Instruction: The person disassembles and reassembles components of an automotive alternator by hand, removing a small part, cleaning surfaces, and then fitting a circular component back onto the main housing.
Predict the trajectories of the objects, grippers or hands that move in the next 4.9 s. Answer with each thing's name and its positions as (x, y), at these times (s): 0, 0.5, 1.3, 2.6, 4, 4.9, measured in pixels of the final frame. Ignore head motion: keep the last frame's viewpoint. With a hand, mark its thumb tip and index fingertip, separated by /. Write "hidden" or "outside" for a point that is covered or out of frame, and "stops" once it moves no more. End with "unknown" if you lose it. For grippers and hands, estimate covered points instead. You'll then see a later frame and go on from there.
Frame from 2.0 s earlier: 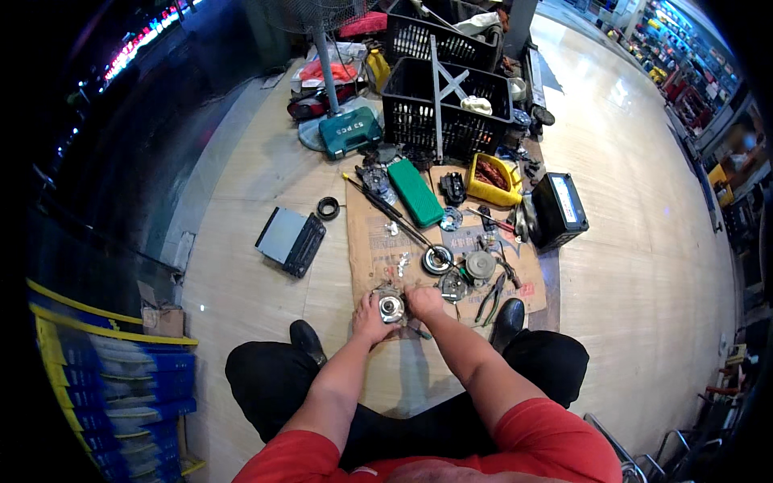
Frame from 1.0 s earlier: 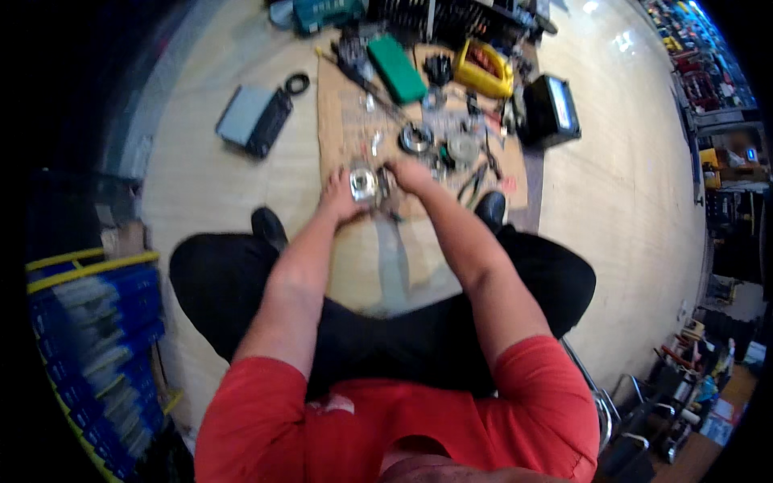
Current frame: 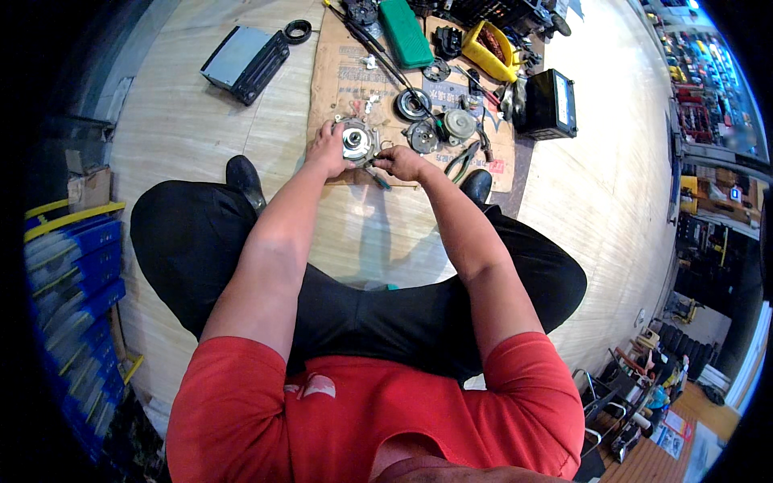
right hand: (376, 165)/(378, 163) (379, 164)/(373, 161) (360, 167)/(358, 160) (358, 170)/(365, 171) (387, 154)/(385, 166) (379, 157)/(385, 165)

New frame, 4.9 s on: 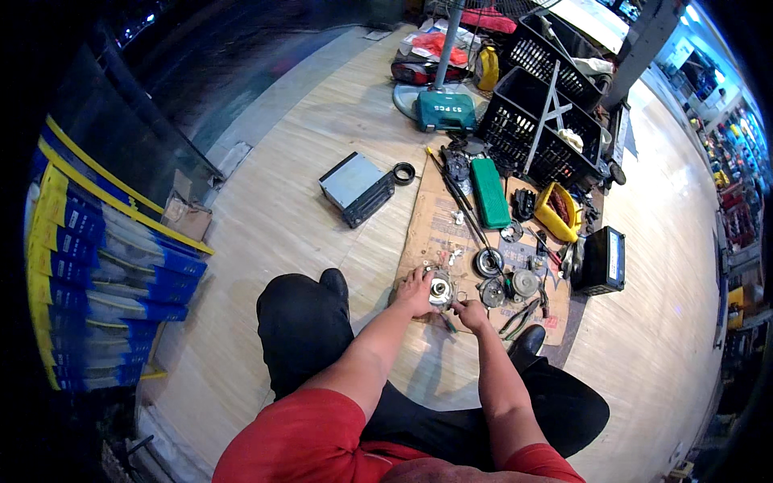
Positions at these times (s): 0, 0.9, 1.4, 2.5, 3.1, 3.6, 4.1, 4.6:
slim metal hand tool: (453, 307) (450, 305) (493, 284) (551, 291) (570, 260) (549, 254) (515, 279) (465, 314)
left hand: (435, 310)/(430, 271) (433, 309)/(428, 270) (432, 305)/(429, 267) (423, 277)/(428, 271) (421, 287)/(415, 275) (435, 284)/(417, 273) (429, 289)/(433, 255) (422, 307)/(436, 264)
right hand: (452, 304)/(456, 311) (450, 304)/(456, 310) (483, 293)/(495, 292) (540, 314)/(549, 303) (563, 273)/(567, 266) (542, 270)/(548, 261) (510, 284)/(521, 286) (461, 315)/(468, 317)

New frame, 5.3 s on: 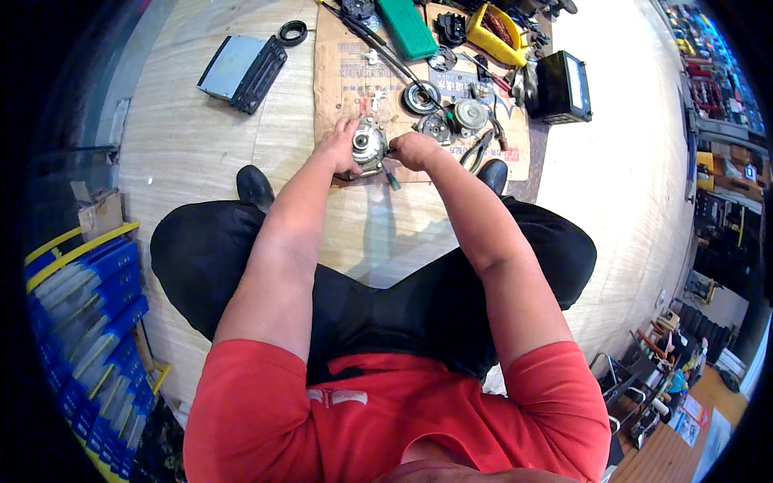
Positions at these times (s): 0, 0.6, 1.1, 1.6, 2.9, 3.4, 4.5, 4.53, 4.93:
slim metal hand tool: (389, 152) (389, 151) (390, 155) (389, 164) (381, 161) (381, 170) (384, 123) (388, 122) (388, 156)
left hand: (359, 170)/(356, 120) (365, 169)/(355, 122) (366, 170)/(358, 123) (364, 169)/(361, 119) (364, 171)/(359, 121) (363, 170)/(359, 121) (373, 157)/(336, 132) (373, 158)/(336, 132) (353, 160)/(342, 119)
right hand: (391, 156)/(396, 152) (397, 156)/(398, 155) (394, 160)/(400, 156) (389, 164)/(397, 164) (387, 167)/(390, 164) (387, 171)/(390, 170) (381, 130)/(390, 131) (382, 128)/(393, 130) (383, 163)/(384, 159)

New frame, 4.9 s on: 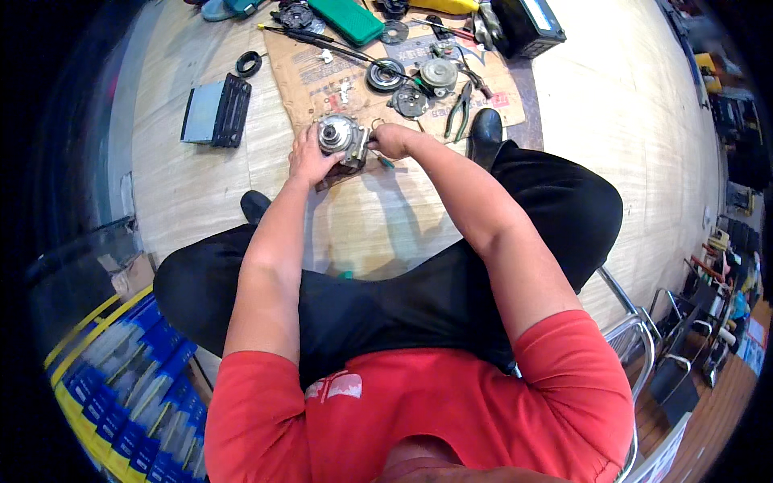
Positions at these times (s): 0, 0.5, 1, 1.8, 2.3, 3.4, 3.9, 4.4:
slim metal hand tool: (372, 140) (361, 146) (368, 151) (365, 160) (371, 139) (364, 154) (363, 159) (366, 160)
left hand: (339, 155)/(316, 122) (348, 158)/(324, 113) (354, 158)/(327, 118) (353, 161)/(325, 124) (353, 158)/(327, 116) (349, 157)/(329, 108) (348, 160)/(332, 116) (349, 160)/(330, 119)
right hand: (368, 148)/(370, 145) (367, 154)/(367, 153) (370, 156)/(376, 152) (359, 162)/(373, 157) (365, 143)/(377, 142) (361, 158)/(368, 154) (360, 159)/(371, 161) (361, 160)/(375, 167)

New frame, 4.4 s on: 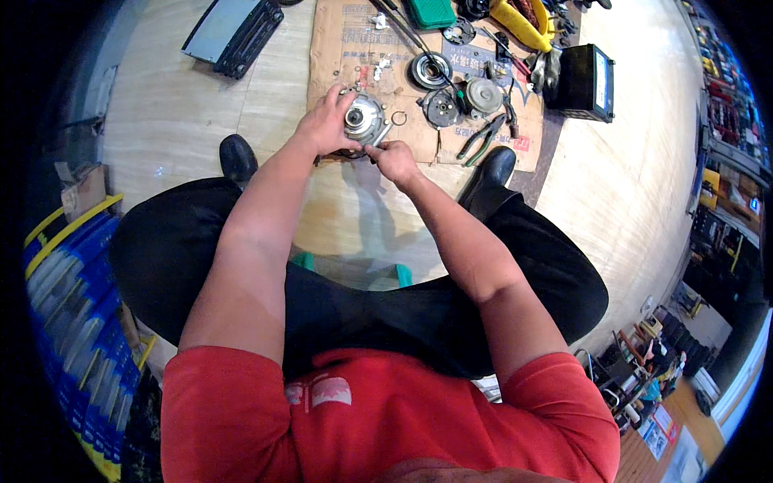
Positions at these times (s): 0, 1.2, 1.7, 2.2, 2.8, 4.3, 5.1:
right hand: (366, 150)/(377, 161) (361, 147)/(367, 146) (359, 150)/(364, 146) (356, 149)/(365, 145) (359, 140)/(365, 152) stops

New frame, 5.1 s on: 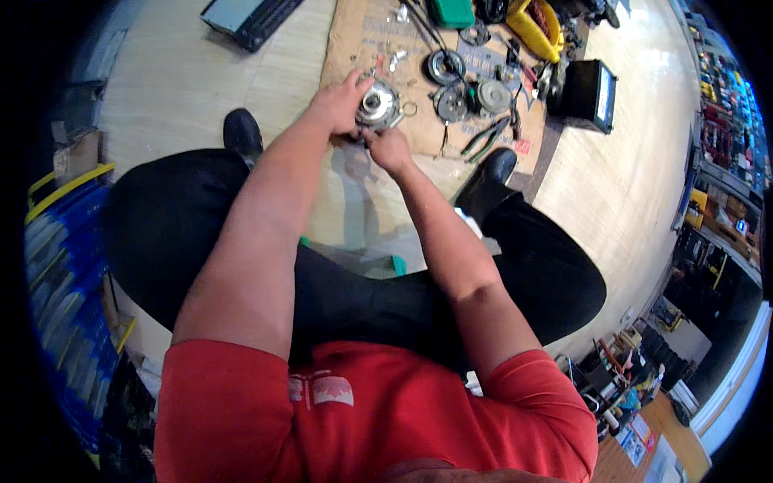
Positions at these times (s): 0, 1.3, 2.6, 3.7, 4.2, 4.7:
slim metal hand tool: (366, 134) (406, 110) (395, 129) (386, 134) (389, 131) (407, 98)
right hand: (363, 132)/(373, 140) (403, 106)/(412, 113) (390, 129)/(396, 131) (386, 143)/(394, 136) (382, 143)/(391, 134) (408, 97)/(414, 102)

